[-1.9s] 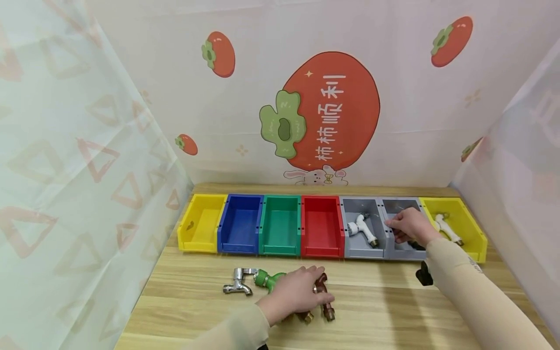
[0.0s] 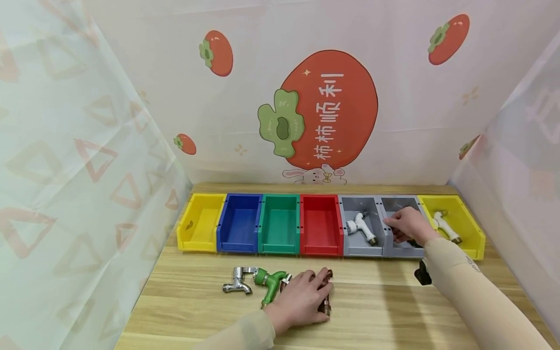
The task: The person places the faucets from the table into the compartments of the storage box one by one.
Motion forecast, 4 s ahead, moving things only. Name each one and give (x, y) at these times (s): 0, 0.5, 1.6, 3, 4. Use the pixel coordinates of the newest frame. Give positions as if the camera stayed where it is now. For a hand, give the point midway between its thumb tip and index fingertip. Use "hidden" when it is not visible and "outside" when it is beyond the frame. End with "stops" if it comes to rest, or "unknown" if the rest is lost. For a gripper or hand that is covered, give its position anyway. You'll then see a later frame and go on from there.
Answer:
dark brown faucet: (324, 294) (321, 292) (319, 263) (321, 228) (322, 227)
left hand: (328, 303) (325, 301) (321, 273) (324, 236) (327, 238)

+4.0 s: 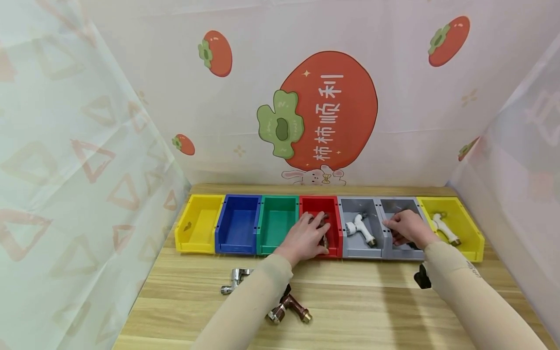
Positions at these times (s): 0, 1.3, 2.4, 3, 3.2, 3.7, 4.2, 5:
green faucet: (270, 284) (270, 284) (270, 284) (274, 272) stops
left hand: (326, 240) (318, 244) (291, 294) (283, 284) (284, 285) (300, 290) (308, 300) (303, 311)

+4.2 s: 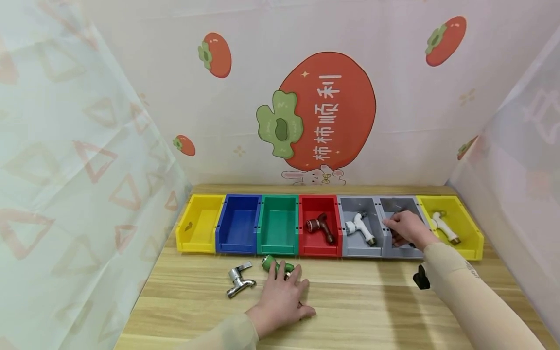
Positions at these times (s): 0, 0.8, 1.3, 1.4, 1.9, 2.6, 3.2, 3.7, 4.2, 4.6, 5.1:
copper faucet with silver nozzle: (294, 300) (295, 300) (300, 294) (301, 292) (300, 289) (302, 289) (302, 288) (305, 285) (305, 277) (300, 266) (286, 248)
left hand: (308, 298) (303, 309) (310, 311) (312, 308) (310, 304) (308, 299) (305, 299) (307, 296) (307, 288) (301, 278) (288, 260)

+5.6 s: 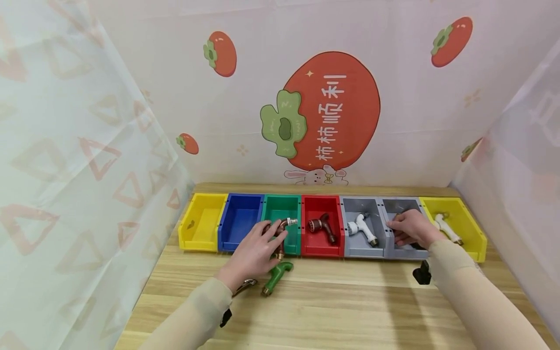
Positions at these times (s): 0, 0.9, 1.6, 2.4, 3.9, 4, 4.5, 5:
copper faucet with silver nozzle: (277, 236) (281, 223) (284, 222) (284, 222) (284, 227) stops
left hand: (281, 247) (284, 231) (288, 228) (288, 227) (283, 233) (282, 234) (273, 250) (270, 279)

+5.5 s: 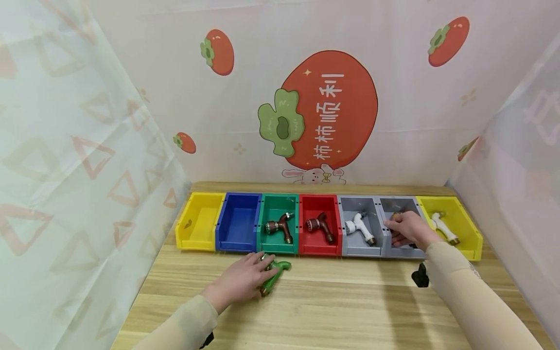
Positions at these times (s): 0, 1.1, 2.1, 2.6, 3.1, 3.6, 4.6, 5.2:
green faucet: (275, 273) (280, 278) (279, 276) (280, 264) (272, 245) (257, 231) (243, 220) (243, 220)
left hand: (267, 285) (280, 299) (277, 293) (279, 279) (270, 260) (257, 246) (245, 232) (245, 232)

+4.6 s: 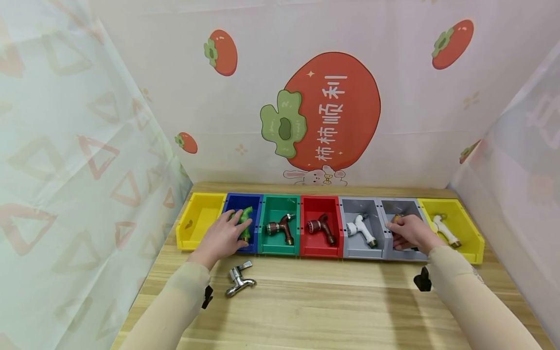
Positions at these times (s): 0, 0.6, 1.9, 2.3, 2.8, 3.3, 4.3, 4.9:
chrome faucet: (238, 279) (238, 279) (238, 279) (240, 281) (241, 278) (240, 276) (218, 254) hidden
left hand: (246, 233) (246, 233) (244, 262) (245, 282) (243, 285) (241, 278) (221, 253) unknown

